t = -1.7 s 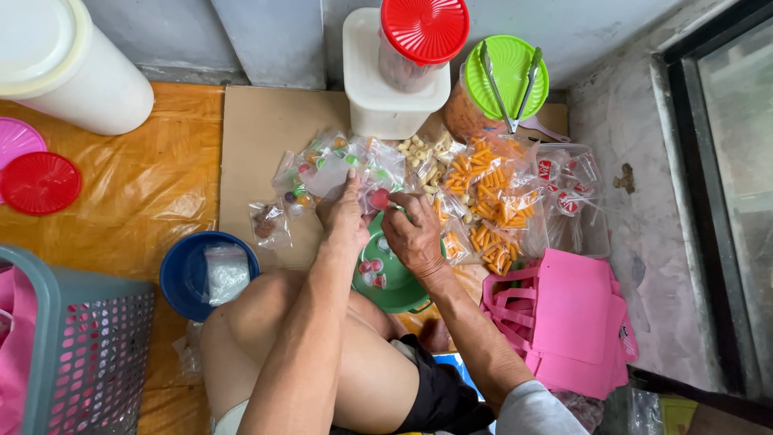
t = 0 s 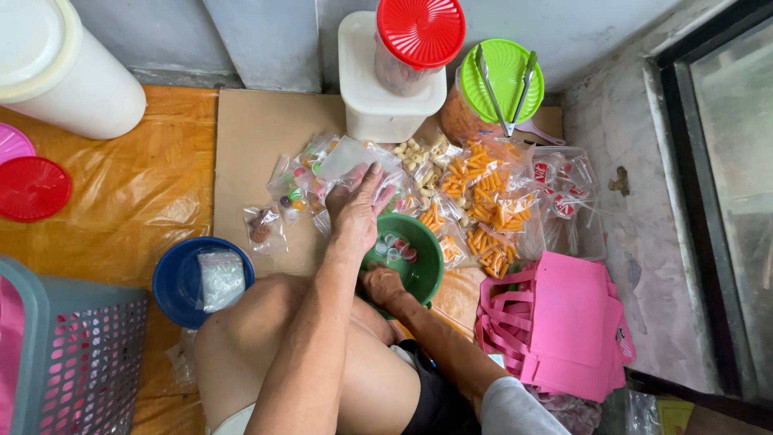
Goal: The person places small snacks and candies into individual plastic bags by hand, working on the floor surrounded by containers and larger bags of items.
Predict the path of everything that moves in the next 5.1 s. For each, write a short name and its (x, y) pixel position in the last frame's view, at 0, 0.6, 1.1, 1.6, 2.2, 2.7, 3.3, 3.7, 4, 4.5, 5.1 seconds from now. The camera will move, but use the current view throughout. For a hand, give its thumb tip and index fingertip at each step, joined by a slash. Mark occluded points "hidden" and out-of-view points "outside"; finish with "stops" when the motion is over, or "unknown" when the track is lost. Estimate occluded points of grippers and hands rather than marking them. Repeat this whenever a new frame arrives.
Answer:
small clear zip bag: (358, 173) (366, 175) (365, 171) (369, 169) (376, 174) (382, 177) (382, 176) (381, 174) (371, 171) (361, 175) (364, 178)
red mini jelly cup: (382, 193) (382, 188) (376, 175) (376, 163) (374, 165) (381, 168) (381, 167) (379, 159) (359, 153) (353, 161) (357, 169)
red mini jelly cup: hidden (418, 206) (391, 196) hidden hidden hidden hidden hidden (351, 169) (341, 177) (343, 181)
pale mini jelly cup: hidden hidden hidden hidden hidden hidden hidden hidden (382, 285) (392, 257) (406, 221)
left hand: (379, 164)/(365, 171) (375, 166)/(367, 172) (388, 168)/(377, 172) (381, 171)/(381, 173) (385, 169)/(381, 172) (393, 173)/(387, 172) (412, 176)/(386, 161) (383, 158)/(383, 158) (374, 163)/(370, 160) (378, 168)/(358, 167) (380, 169)/(366, 175)
right hand: (382, 267)/(373, 265) (409, 214)/(424, 208) (390, 205)/(387, 202) (390, 199)/(392, 206) (387, 202)/(399, 203) (395, 201)/(409, 193) (390, 207)/(396, 212) (388, 212)/(396, 216) (397, 208)/(404, 211) (387, 280)/(390, 271) (403, 220)/(399, 222)

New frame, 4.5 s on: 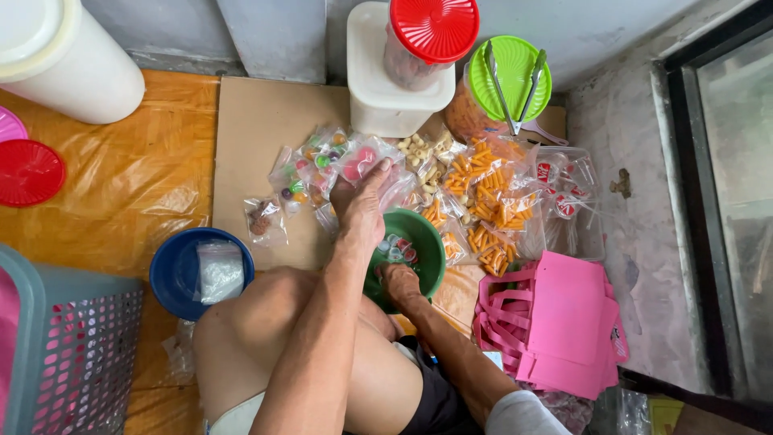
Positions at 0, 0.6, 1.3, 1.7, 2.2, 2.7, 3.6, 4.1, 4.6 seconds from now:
small clear zip bag: (372, 170) (375, 173) (383, 172) (389, 167) (377, 167) (381, 168) (390, 170) (396, 179) (390, 179)
red mini jelly cup: (365, 156) (368, 164) (371, 162) (383, 154) (365, 154) (369, 157) (377, 147) (381, 161) (365, 160)
red mini jelly cup: (351, 172) (354, 176) (361, 175) (372, 167) (358, 169) (360, 169) (368, 167) (373, 183) (361, 182)
pale mini jelly cup: (403, 255) (418, 219) (405, 196) hidden hidden hidden hidden hidden hidden
pale mini jelly cup: hidden hidden (401, 257) (401, 257) (416, 223) (433, 184) (411, 183) hidden hidden
left hand: (390, 164)/(369, 162) (392, 166)/(377, 170) (392, 165)/(386, 172) (421, 173)/(402, 161) (401, 164)/(391, 166) (401, 164)/(388, 166) (415, 178)/(400, 168) (412, 183)/(388, 163) (405, 182)/(376, 161)
right hand: (389, 276)/(392, 267) (414, 218)/(411, 220) (408, 198)/(407, 198) (409, 182)/(414, 185) (395, 252)/(409, 248) (424, 188)/(436, 188) (413, 190)/(421, 190) (422, 206)/(417, 207) (453, 197)/(457, 199)

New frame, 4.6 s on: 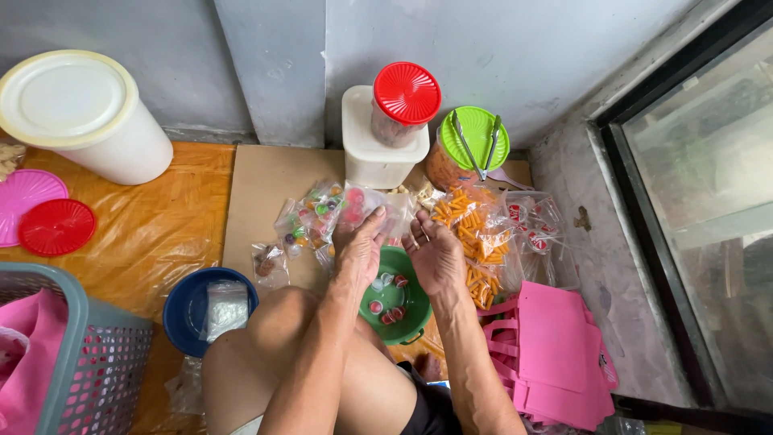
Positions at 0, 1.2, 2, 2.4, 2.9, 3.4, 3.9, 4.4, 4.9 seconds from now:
small clear zip bag: (374, 211) (414, 242) (413, 256) (411, 254) (405, 251) (403, 247) (392, 224) (420, 247) (415, 249)
left hand: (386, 211)/(363, 198) (417, 224)/(414, 226) (419, 230)/(418, 233) (414, 231)/(407, 218) (414, 241)/(403, 227) (409, 238)/(406, 229) (390, 229)/(394, 225) (432, 239)/(406, 203) (425, 243)/(407, 211)
right hand: (424, 221)/(428, 222) (440, 225)/(453, 220) (423, 239)/(441, 225) (427, 240)/(442, 228) (420, 246)/(430, 231) (419, 245)/(427, 232) (423, 252)/(433, 240) (452, 235)/(463, 231) (437, 239)/(453, 232)

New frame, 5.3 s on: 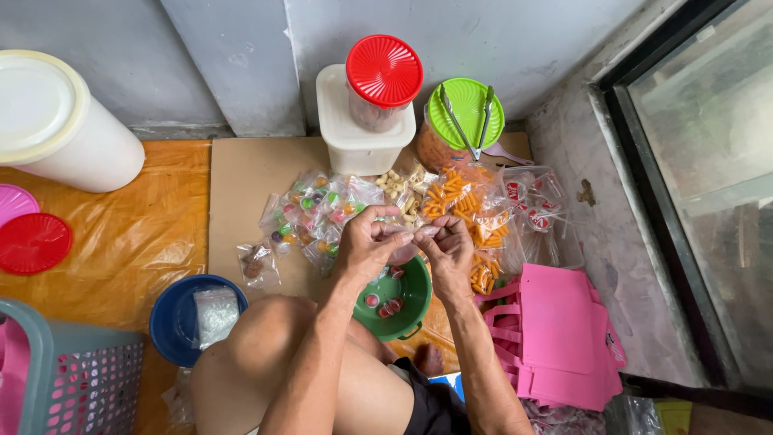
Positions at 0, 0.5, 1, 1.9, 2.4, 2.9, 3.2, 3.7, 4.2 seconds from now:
small clear zip bag: (402, 243) (400, 244) (391, 240) (337, 198) stops
small clear zip bag: hidden hidden hidden hidden (205, 304) (191, 306) (191, 275) (345, 245) (373, 237)
left hand: (412, 237)/(397, 211) (394, 225)/(387, 215) (386, 239)/(375, 219) (178, 206)/(192, 201) (209, 313)/(179, 304) (168, 308)/(168, 305) (164, 278)/(171, 276) (349, 243)/(330, 225) (371, 250)/(371, 238)
right hand: (416, 233)/(435, 222) (428, 221)/(422, 231) (386, 257)/(390, 257) (375, 267)/(378, 260) (368, 337)/(365, 296) (297, 374)/(316, 287) (249, 280)/(252, 255) (353, 245)/(366, 258) (383, 249)/(393, 254)

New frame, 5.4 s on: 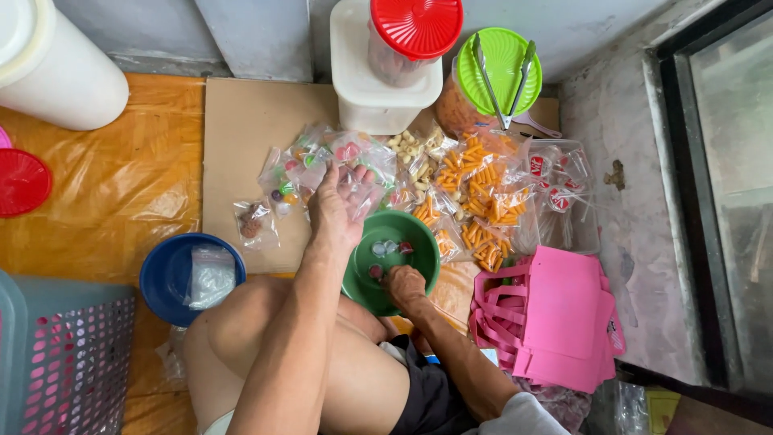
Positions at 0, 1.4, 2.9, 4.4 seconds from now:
red mini jelly cup: (389, 277) (360, 191) stops
white mini jelly cup: (390, 247) (390, 247) hidden (398, 222)
white mini jelly cup: (378, 249) (378, 249) (385, 233) hidden
left hand: (324, 159)/(345, 166) (347, 159)/(361, 168) (344, 156)/(360, 163) (348, 154)/(354, 156)
right hand: (389, 277)/(399, 270) (392, 268)/(399, 267) (383, 241)/(382, 228) (389, 230)/(400, 217)

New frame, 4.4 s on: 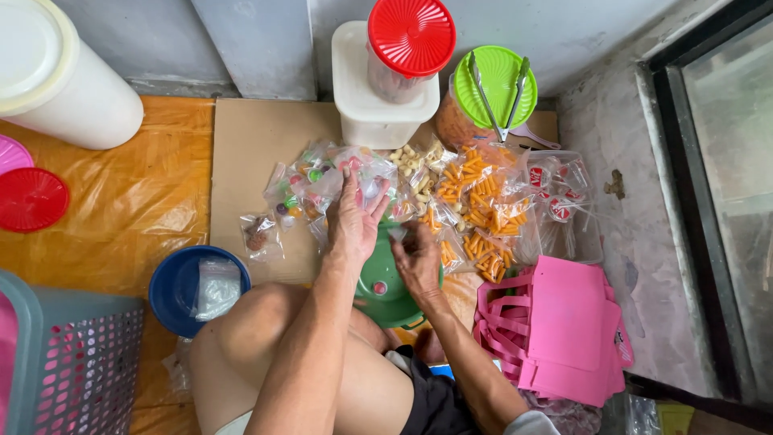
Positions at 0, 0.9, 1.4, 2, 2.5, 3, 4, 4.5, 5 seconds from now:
small clear zip bag: (358, 190) (355, 198) (364, 197) (362, 196) (372, 209) (372, 214) (365, 199) (376, 198) (381, 207)
red mini jelly cup: (359, 197) (362, 199) (359, 194) (352, 202) (364, 216) hidden hidden hidden (374, 215)
white mini jelly cup: (397, 232) (386, 219) (385, 215) (385, 209) (386, 223) (386, 224) (381, 208) hidden hidden
left hand: (348, 167)/(355, 169) (348, 180)/(365, 184) (372, 190)/(386, 195) (375, 193)/(375, 182) (365, 190)/(365, 185) (387, 203)/(373, 199) (365, 187)/(361, 192) (370, 189)/(363, 190) (362, 183)/(365, 186)
right hand: (389, 240)/(399, 227) (378, 228)/(392, 211) (375, 219)/(385, 208) (387, 222)/(397, 210) (400, 225)/(404, 214) (402, 229)/(397, 209) (387, 222)/(395, 207) (391, 214)/(394, 220) (411, 212)/(408, 203)

